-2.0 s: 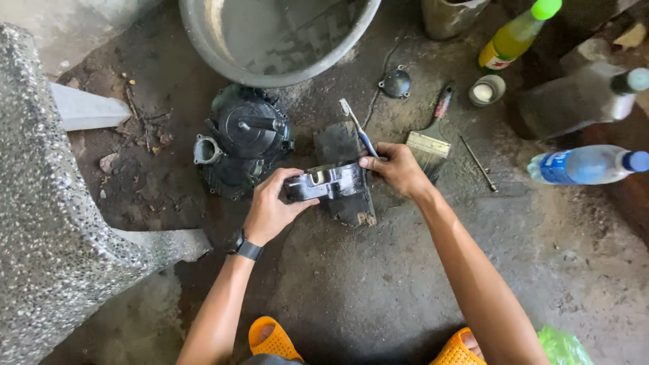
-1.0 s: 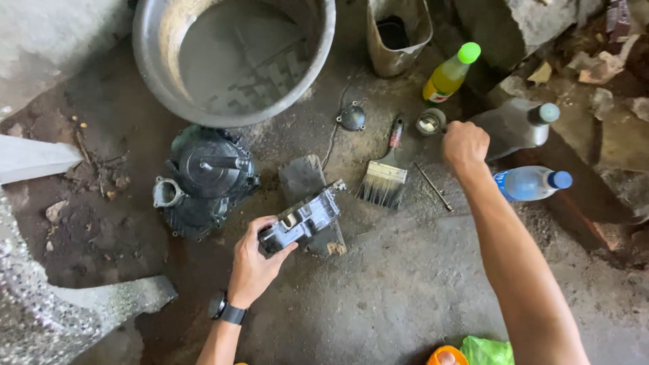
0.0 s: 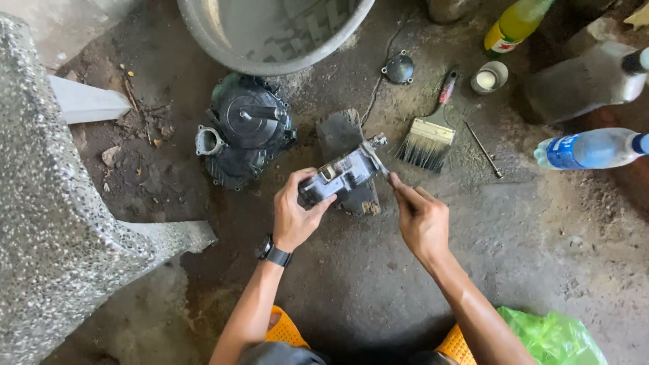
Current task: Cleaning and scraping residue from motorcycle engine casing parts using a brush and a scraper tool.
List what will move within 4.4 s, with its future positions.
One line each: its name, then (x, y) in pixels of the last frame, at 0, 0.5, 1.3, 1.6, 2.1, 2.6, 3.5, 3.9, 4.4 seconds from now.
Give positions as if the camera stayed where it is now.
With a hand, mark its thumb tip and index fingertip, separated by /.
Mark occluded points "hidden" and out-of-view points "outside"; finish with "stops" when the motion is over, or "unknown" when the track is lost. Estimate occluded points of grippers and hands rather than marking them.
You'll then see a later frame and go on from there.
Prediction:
black and silver engine side cover: (341, 174) (342, 171) (349, 170) (353, 176) (360, 176) (357, 177) (359, 181) stops
blue and white toothbrush: (383, 169) (364, 195) (361, 205) (368, 200) (359, 212) (378, 202) (384, 230) (424, 193) (394, 210)
left hand: (334, 198)/(314, 176) (337, 193)/(315, 172) (342, 194)/(322, 171) (346, 198)/(326, 175) (348, 204)/(333, 178) (347, 208)/(338, 183) (346, 219)/(351, 199) stops
right hand: (395, 200)/(388, 183) (381, 231)/(372, 206) (380, 225)/(372, 209) (385, 228)/(377, 210) (375, 246)/(368, 223) (414, 243)/(389, 207) (408, 260)/(398, 239) (434, 228)/(429, 209) (419, 229)/(412, 214)

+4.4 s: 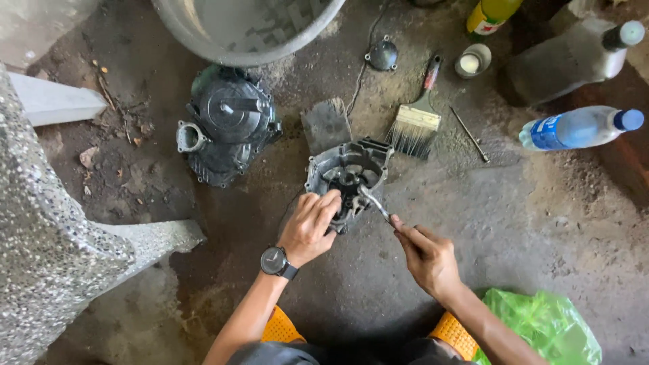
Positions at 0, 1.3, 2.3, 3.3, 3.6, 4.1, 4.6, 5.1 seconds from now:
black and silver engine side cover: (348, 179) (343, 165) (336, 160) (335, 157) (333, 161) (345, 179) (343, 172) (339, 135)
blue and white toothbrush: (381, 209) (373, 189) (391, 175) (390, 165) (376, 150) (385, 160) (374, 157) (380, 138)
left hand: (331, 223)/(338, 199) (336, 193)/(316, 170) (340, 173)/(323, 153) (343, 168)/(328, 148) (341, 175)/(328, 150) (350, 194)/(343, 164) (348, 184)/(338, 158) (354, 143)/(336, 132)
right hand: (406, 227)/(399, 212) (381, 207)/(377, 198) (402, 206)/(402, 188) (412, 175)/(401, 160) (409, 153)/(388, 144) (419, 164)/(400, 153) (406, 165)/(393, 152) (410, 174)/(393, 149)

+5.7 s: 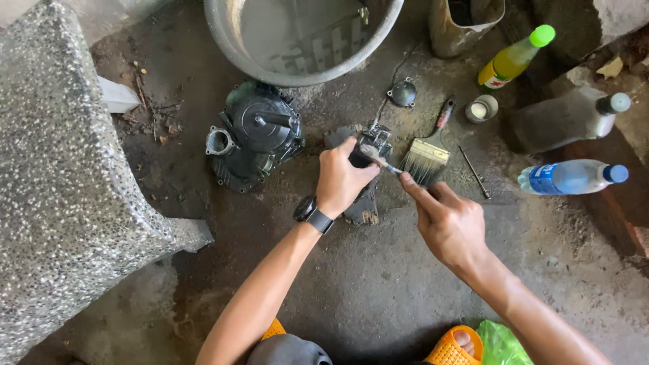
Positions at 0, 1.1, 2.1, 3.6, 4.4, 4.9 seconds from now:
black and silver engine side cover: (369, 150) (371, 154) (361, 190) (367, 158) (368, 150) (370, 148)
blue and white toothbrush: (390, 168) (397, 152) (420, 193) (372, 115) (407, 130) (385, 165)
left hand: (383, 161)/(372, 150) (384, 163)/(374, 149) (365, 220)/(374, 182) (376, 162)/(363, 144) (371, 182)/(347, 152) (376, 180)/(350, 151)
right hand: (415, 194)/(401, 173) (421, 186)/(408, 165) (449, 204)/(436, 190) (383, 146)/(388, 116) (424, 159)/(419, 133) (423, 174)/(401, 161)

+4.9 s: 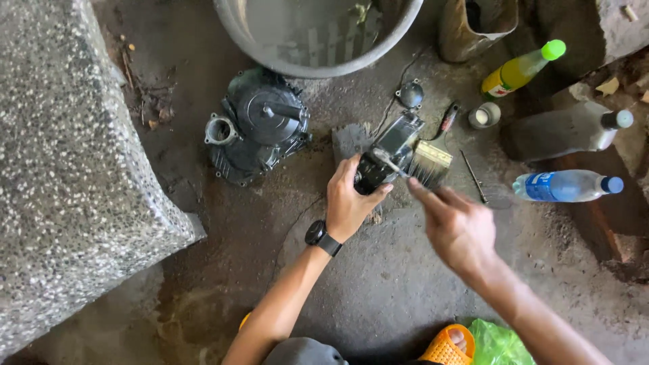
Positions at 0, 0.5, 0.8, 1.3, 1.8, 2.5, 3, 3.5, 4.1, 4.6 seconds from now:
black and silver engine side cover: (386, 153) (389, 155) (388, 151) (386, 139) (362, 162) (362, 195) (331, 185) (322, 178) (327, 182) (327, 183)
blue and white toothbrush: (402, 172) (401, 171) (402, 178) (402, 171) (457, 195) (423, 194) (497, 154) (486, 137) (487, 113) (487, 112)
small cup of white cleaning powder: (484, 116) (484, 116) (484, 116) (484, 116) (484, 116) (484, 116) (484, 116) (471, 122) (475, 113) (475, 109)
left hand: (390, 187)/(365, 155) (392, 189)/(368, 156) (391, 184)/(366, 154) (392, 177)/(364, 154) (358, 208)/(358, 194) (328, 197)/(314, 164) (310, 198)/(307, 174) (304, 185)/(292, 159) (309, 185)/(303, 166) (309, 185)/(302, 168)
right hand: (440, 185)/(419, 170) (442, 187)/(422, 169) (429, 204)/(407, 185) (426, 200)/(405, 180) (452, 209)/(440, 211) (404, 215)/(397, 214) (498, 169)/(498, 161) (500, 141)/(498, 145) (504, 117)/(504, 117) (503, 117)/(505, 120)

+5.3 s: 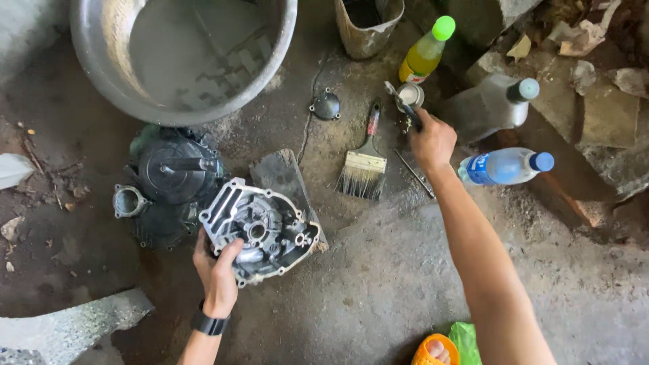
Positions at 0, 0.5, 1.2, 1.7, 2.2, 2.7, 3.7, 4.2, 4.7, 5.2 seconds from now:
black and silver engine side cover: (259, 232) (251, 234) (255, 220) (261, 218) (268, 222) (272, 225) (270, 220) (273, 225) (283, 216) (275, 236)
blue and white toothbrush: (406, 107) (394, 90) (415, 182) (296, 252) (317, 259) (298, 264) (294, 250) (320, 223) (327, 222) (320, 224)
small cup of white cleaning powder: (410, 97) (400, 89) (394, 97) stops
left hand: (236, 241)/(224, 217) (229, 245)/(216, 218) (238, 233)/(217, 211) (247, 230)/(221, 202) (261, 240)/(237, 205) (263, 242)/(236, 208) (255, 234)/(229, 201) (260, 240)/(236, 202) (270, 236)/(252, 195) (264, 254)/(240, 214)
right hand: (414, 129)/(417, 112) (397, 109)/(403, 97) (421, 196)/(423, 186) (321, 270)/(313, 254) (328, 262)/(319, 253) (322, 276)/(312, 264) (323, 268)/(305, 249) (340, 248)/(326, 227) (345, 245)/(325, 223) (340, 250)/(327, 229)

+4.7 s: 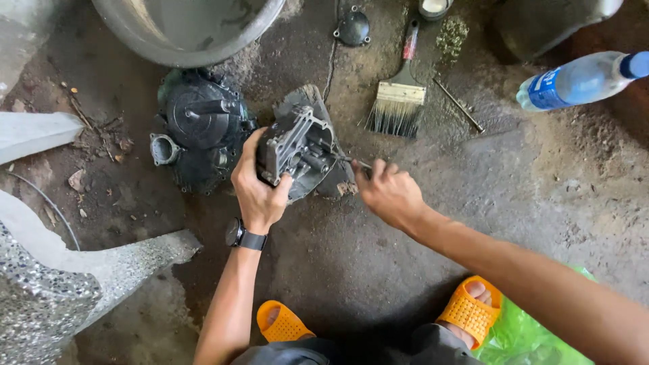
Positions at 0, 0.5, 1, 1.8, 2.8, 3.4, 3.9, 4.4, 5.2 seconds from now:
black and silver engine side cover: (296, 152) (293, 174) (295, 176) (293, 144) (294, 131) (294, 134) (296, 135) (295, 137) (290, 139)
blue and white toothbrush: (353, 162) (346, 165) (345, 181) (328, 174) (335, 122) (332, 150) (344, 152) (334, 163) (327, 160)
left hand: (284, 172)/(263, 131) (281, 191)/(256, 153) (289, 196)/(259, 160) (286, 165)/(257, 126) (289, 132)/(270, 104) (294, 141)/(267, 106) (295, 141)/(267, 107) (291, 142)/(262, 108) (283, 149)/(258, 110)
right hand: (373, 185)/(352, 163) (368, 191)/(354, 170) (361, 202)/(353, 187) (358, 204)/(339, 178) (369, 162)/(337, 137) (365, 157)/(339, 136) (379, 161)/(352, 141) (364, 179)/(346, 160) (354, 178)/(334, 156)

